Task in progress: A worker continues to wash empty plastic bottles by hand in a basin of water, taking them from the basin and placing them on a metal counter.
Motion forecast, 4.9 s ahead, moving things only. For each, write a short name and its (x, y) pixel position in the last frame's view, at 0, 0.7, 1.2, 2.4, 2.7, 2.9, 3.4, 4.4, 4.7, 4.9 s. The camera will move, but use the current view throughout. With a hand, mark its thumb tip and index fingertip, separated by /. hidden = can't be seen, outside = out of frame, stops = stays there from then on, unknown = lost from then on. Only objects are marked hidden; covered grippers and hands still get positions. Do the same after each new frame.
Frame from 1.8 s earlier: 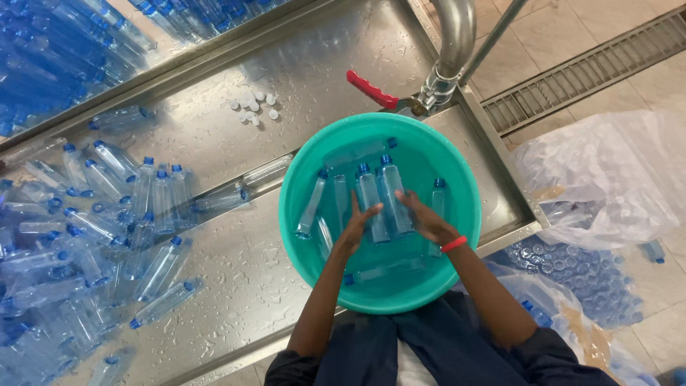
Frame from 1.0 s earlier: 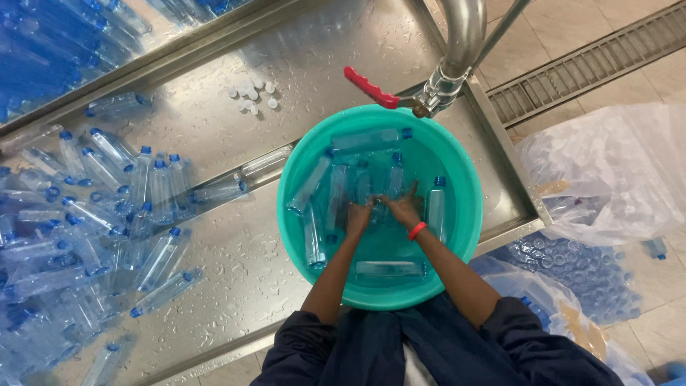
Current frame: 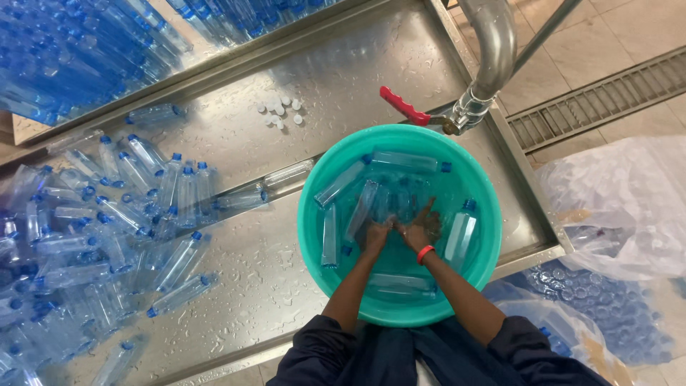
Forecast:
bunch of clear blue plastic bottles: (398, 204) (396, 206) (394, 202) (403, 253) (400, 252) (390, 233) (405, 242) (408, 253) (405, 259) (387, 266)
left hand: (404, 230)/(383, 221) (400, 205)/(370, 211) (393, 210)/(371, 217) (402, 241)/(378, 227) (394, 238)/(396, 243) (393, 232)/(380, 233) (394, 237)/(368, 237) (374, 239)/(394, 242) (365, 242)/(389, 252) (347, 251)/(371, 253)
right hand: (396, 230)/(423, 205) (394, 225)/(402, 211) (382, 214)/(407, 221) (409, 229)/(399, 240) (404, 238)/(407, 248) (398, 236)/(403, 235) (409, 235)/(406, 240) (427, 222)/(411, 249) (428, 232)/(417, 247) (411, 242)/(395, 246)

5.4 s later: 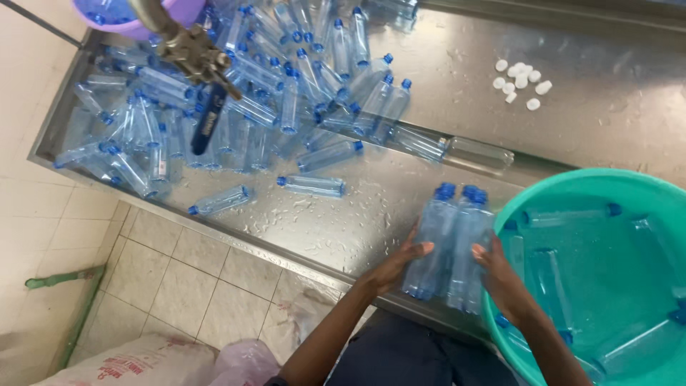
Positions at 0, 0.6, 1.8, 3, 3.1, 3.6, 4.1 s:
bunch of clear blue plastic bottles: (451, 247) (316, 87) hidden hidden hidden hidden hidden
bunch of clear blue plastic bottles: hidden hidden hidden (595, 251) (590, 253) (579, 268) (584, 258)
left hand: (432, 250)/(422, 223) (296, 132)/(286, 127) (547, 289)/(593, 289) (617, 262)/(574, 225) (615, 265)/(574, 223) (602, 264)/(573, 249) (622, 253)/(567, 232)
right hand: (478, 263)/(490, 234) (412, 139)/(409, 121) (599, 322)/(616, 327) (622, 267)/(605, 272) (599, 267)/(612, 273) (598, 266)/(621, 263) (587, 261)/(615, 258)

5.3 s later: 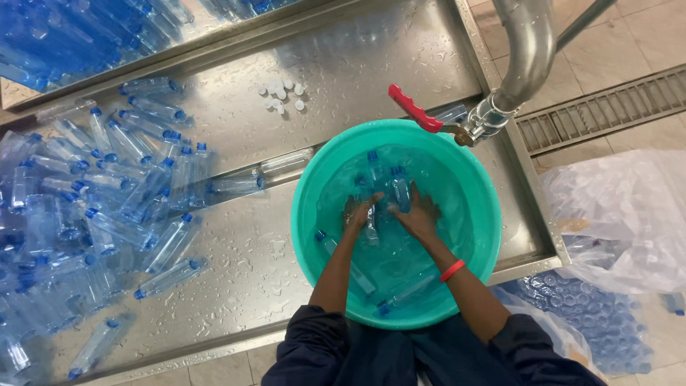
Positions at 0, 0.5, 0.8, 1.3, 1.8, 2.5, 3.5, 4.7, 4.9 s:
bunch of clear blue plastic bottles: (382, 195) (379, 191) (380, 192) (381, 190) (380, 191) (390, 188) (401, 226) (391, 217) (393, 218)
left hand: (380, 206)/(393, 189) (387, 190)/(354, 194) (385, 191)/(354, 191) (387, 188)/(353, 189) (386, 188)/(357, 189) (384, 181)/(375, 174) (392, 221)/(389, 220) (387, 207)/(391, 205) (391, 206)/(396, 205)
right hand: (386, 206)/(419, 182) (384, 199)/(414, 195) (381, 206)/(410, 181) (382, 206)/(415, 182) (383, 205)/(414, 181) (403, 185)/(426, 175) (389, 227)/(438, 187) (390, 217)/(430, 200) (392, 216)/(426, 200)

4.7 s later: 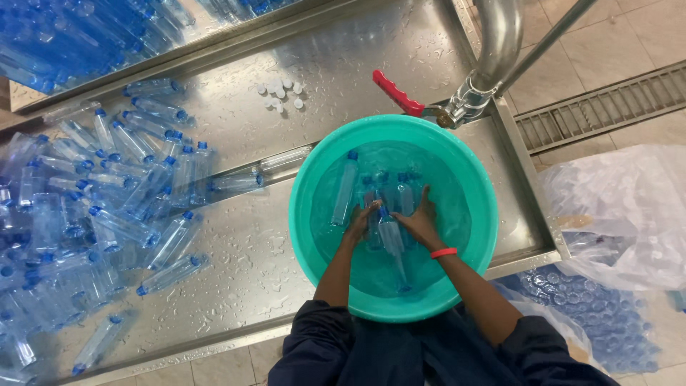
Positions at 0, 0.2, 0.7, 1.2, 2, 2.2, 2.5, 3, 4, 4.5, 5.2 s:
bunch of clear blue plastic bottles: (389, 212) (391, 213) (394, 216) (393, 241) (387, 237) (391, 235) (403, 265) (409, 266) (407, 257) (397, 262) (329, 249)
left hand: (385, 202)/(389, 200) (389, 201)/(394, 200) (390, 203)/(372, 188) (386, 233)/(390, 231) (390, 219)/(397, 231) (391, 228)/(386, 230) (378, 239)/(389, 253) (364, 244)/(383, 246) (367, 236)/(392, 240) (342, 246)/(377, 240) (278, 260)/(303, 237)
right hand: (387, 211)/(428, 195) (389, 211)/(424, 195) (395, 204)/(413, 189) (383, 231)/(410, 224) (397, 229)/(391, 241) (401, 235)/(394, 251) (424, 237)/(412, 258) (433, 243)/(416, 244) (418, 235)/(403, 251) (408, 238)/(399, 260) (322, 236)/(327, 225)

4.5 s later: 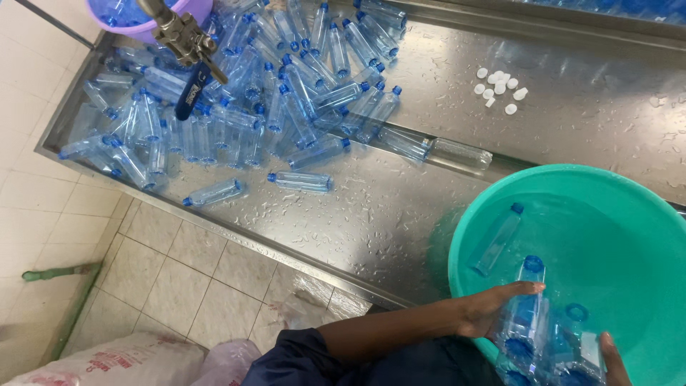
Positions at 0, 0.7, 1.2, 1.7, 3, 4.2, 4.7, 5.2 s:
bunch of clear blue plastic bottles: (549, 332) (480, 270) (289, 108) (285, 95) hidden hidden hidden hidden
clear blue plastic bottle: (497, 240) (497, 240) (497, 240) (497, 240) (517, 251) (521, 250) (522, 250) (517, 289)
clear blue plastic bottle: hidden hidden hidden (500, 306) (598, 284) (601, 279) (600, 282) (605, 314)
left hand: (540, 291)/(545, 299) (446, 252)/(462, 242) (260, 102)/(266, 101) (240, 112)/(235, 111) (539, 269)/(518, 231) (542, 269)/(519, 231) (547, 268)/(519, 231) (531, 282)/(531, 284)
right hand: (606, 329)/(558, 334) (513, 264)/(504, 252) (294, 82)/(318, 77) (452, 174)/(435, 158) (536, 262)/(581, 256) (544, 261)/(583, 258) (550, 260)/(581, 261) (575, 295)/(586, 296)

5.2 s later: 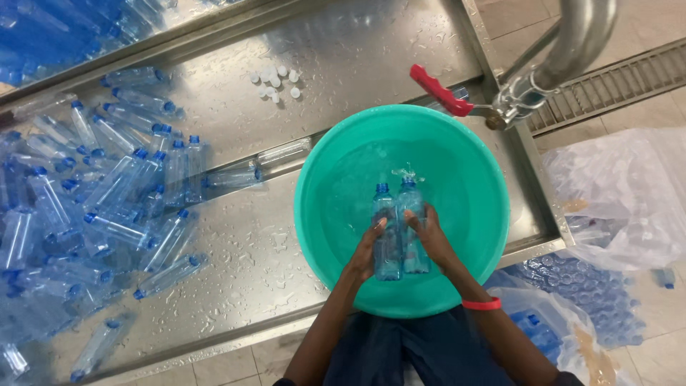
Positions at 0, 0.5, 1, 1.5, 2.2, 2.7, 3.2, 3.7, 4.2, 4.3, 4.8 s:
clear blue plastic bottle: (386, 234) (383, 251) (383, 244) (389, 269) (396, 294) (312, 303) (38, 354) outside outside stops
clear blue plastic bottle: (413, 227) (396, 237) (399, 236) (401, 258) (437, 250) (434, 232) (427, 230) (419, 229) (412, 227) (384, 233) (132, 289)
left hand: (385, 224)/(394, 221) (386, 228)/(404, 227) (391, 232)/(382, 227) (398, 246)/(386, 244) (396, 252)/(400, 249) (324, 254)/(341, 246) (101, 297)/(121, 290) outside (48, 305)/(59, 295) (123, 302)/(148, 285) (131, 304)/(160, 285)
right hand: (406, 217)/(427, 205) (382, 239)/(405, 220) (402, 239)/(395, 235) (409, 245)/(396, 247) (439, 226)/(422, 239) (445, 212)/(439, 213) (392, 179)/(395, 180) unknown

